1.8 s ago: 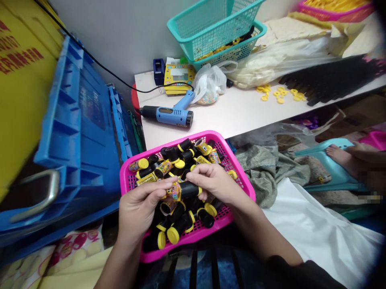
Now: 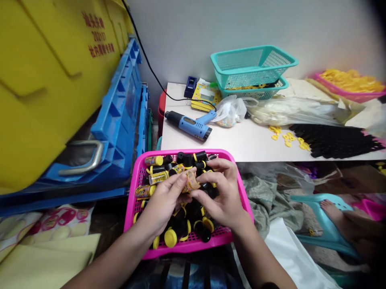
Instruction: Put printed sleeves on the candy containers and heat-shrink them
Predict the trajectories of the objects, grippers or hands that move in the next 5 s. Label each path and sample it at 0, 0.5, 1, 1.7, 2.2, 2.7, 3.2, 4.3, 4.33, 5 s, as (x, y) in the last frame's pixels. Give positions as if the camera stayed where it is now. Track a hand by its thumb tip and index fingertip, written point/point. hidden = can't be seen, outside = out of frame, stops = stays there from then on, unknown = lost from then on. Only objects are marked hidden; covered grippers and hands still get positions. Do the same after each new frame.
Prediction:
black candy container with yellow lid: (205, 189) (185, 183) (186, 186) (185, 189) (185, 188) (183, 183) (177, 178) hidden hidden hidden
yellow printed sleeve: (189, 181) (201, 169) (201, 171) (201, 180) (202, 182) (201, 177) (203, 175) (202, 195) (204, 197) (191, 193)
left hand: (189, 172)/(196, 169) (185, 175)/(191, 167) (197, 186)/(192, 167) (199, 191)/(190, 183) (197, 185)/(190, 182) (193, 179)/(187, 178) (187, 177)/(183, 166) (177, 178)/(179, 181) (180, 179)/(183, 182) (195, 192)/(193, 194)
right hand: (192, 190)/(198, 182) (202, 171)/(202, 176) (206, 174)/(199, 174) (199, 191)/(197, 191) (200, 195)/(199, 192) (194, 193)/(195, 189) (198, 186)/(194, 184) (205, 186)/(199, 188) (207, 187)/(202, 188) (214, 199)/(209, 191)

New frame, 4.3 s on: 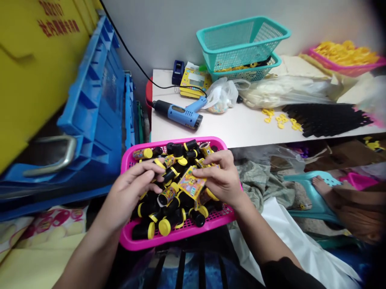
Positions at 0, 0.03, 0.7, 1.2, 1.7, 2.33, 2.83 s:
yellow printed sleeve: (192, 183) (194, 185) (177, 182) (183, 181) (179, 180) (173, 183) (173, 186)
black candy container with yellow lid: hidden hidden (203, 181) (201, 183) (204, 170) (196, 180) (177, 185)
left hand: (160, 168)/(165, 171) (164, 168)/(170, 172) (181, 180)/(181, 183) (181, 181)/(175, 164) (173, 177)/(176, 174) (183, 183)/(182, 172) (185, 187)/(183, 177)
right hand: (194, 174)/(188, 176) (196, 174)/(190, 176) (203, 185)/(197, 178) (183, 181)/(191, 193) (212, 171)/(209, 160) (186, 191)/(186, 176) (185, 177)/(179, 172)

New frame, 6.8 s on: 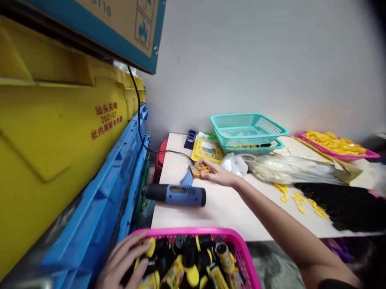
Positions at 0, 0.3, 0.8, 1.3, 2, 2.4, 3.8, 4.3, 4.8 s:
stack of yellow printed sleeves: (200, 170) (192, 254) outside outside outside outside outside stops
right hand: (198, 177)/(195, 169) outside/(186, 251) outside/(221, 271) outside outside outside outside unknown

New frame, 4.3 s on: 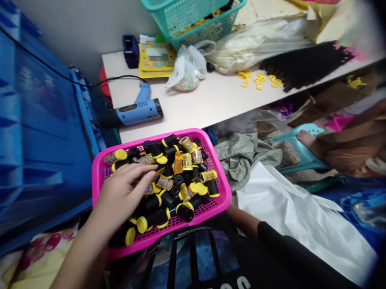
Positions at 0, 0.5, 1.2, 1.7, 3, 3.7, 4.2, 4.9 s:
stack of yellow printed sleeves: (178, 164) (178, 164) (164, 160) (161, 169) (156, 168) (164, 175) stops
black candy container with yellow lid: hidden hidden hidden hidden hidden (144, 146) (141, 162) (130, 173)
left hand: (155, 172)/(158, 169) (179, 171)/(168, 166) (171, 166)/(170, 159) (153, 174)/(153, 163) (158, 173)/(151, 140) (119, 170)/(112, 167) (115, 168)/(129, 163) (133, 176)/(132, 164)

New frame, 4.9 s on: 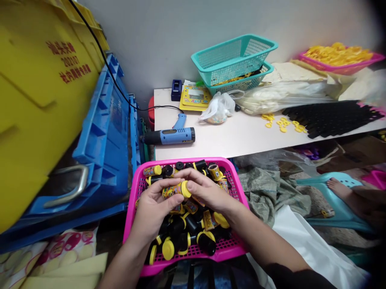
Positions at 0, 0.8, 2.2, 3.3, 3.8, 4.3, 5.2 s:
black candy container with yellow lid: hidden (213, 176) (212, 183) (205, 179) (200, 182) (188, 191) (219, 211)
yellow printed sleeve: hidden hidden (193, 193) (187, 186) (184, 189) (181, 192) (216, 213)
left hand: (184, 193)/(179, 182) (171, 183)/(177, 179) (189, 188)/(186, 188) (190, 184)/(182, 175) (185, 185)/(186, 179) (193, 193)/(188, 182) (186, 186)/(188, 176)
right hand: (184, 185)/(176, 178) (212, 178)/(207, 171) (193, 189)/(203, 195) (195, 180)/(196, 187) (207, 182)/(201, 174) (197, 188)/(185, 178) (218, 218)/(210, 200)

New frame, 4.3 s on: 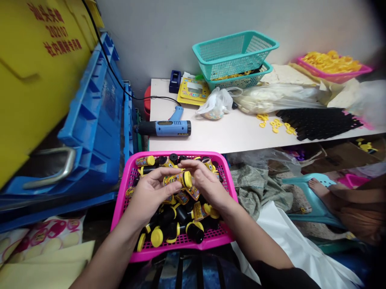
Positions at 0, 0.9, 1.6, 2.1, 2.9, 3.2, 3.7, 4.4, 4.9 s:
black candy container with yellow lid: (181, 180) (209, 201) (211, 206) (211, 206) (211, 206) (211, 206) (211, 206) hidden hidden
yellow printed sleeve: (174, 181) (206, 202) (211, 206) (211, 206) (211, 206) (211, 206) (211, 206) hidden hidden
black candy container with yellow lid: hidden hidden hidden (181, 161) (184, 159) (189, 159) (178, 173) (172, 181) hidden
yellow printed sleeve: hidden hidden hidden (159, 168) (152, 170) (162, 176) (166, 178) (166, 182) hidden
left hand: (186, 181)/(181, 172) (179, 175)/(182, 166) (184, 177)/(183, 161) (155, 160)/(153, 160) (148, 164)/(150, 165) (159, 168)/(161, 168) (165, 168)/(166, 169) (179, 182)/(174, 172) (191, 202)/(196, 193)
right hand: (190, 177)/(179, 168) (208, 207)/(201, 190) (188, 174)/(183, 171) (188, 161)/(174, 158) (190, 157)/(179, 148) (192, 161)/(194, 149) (178, 177)/(179, 167) (175, 176)/(170, 172) (194, 180)/(192, 175)

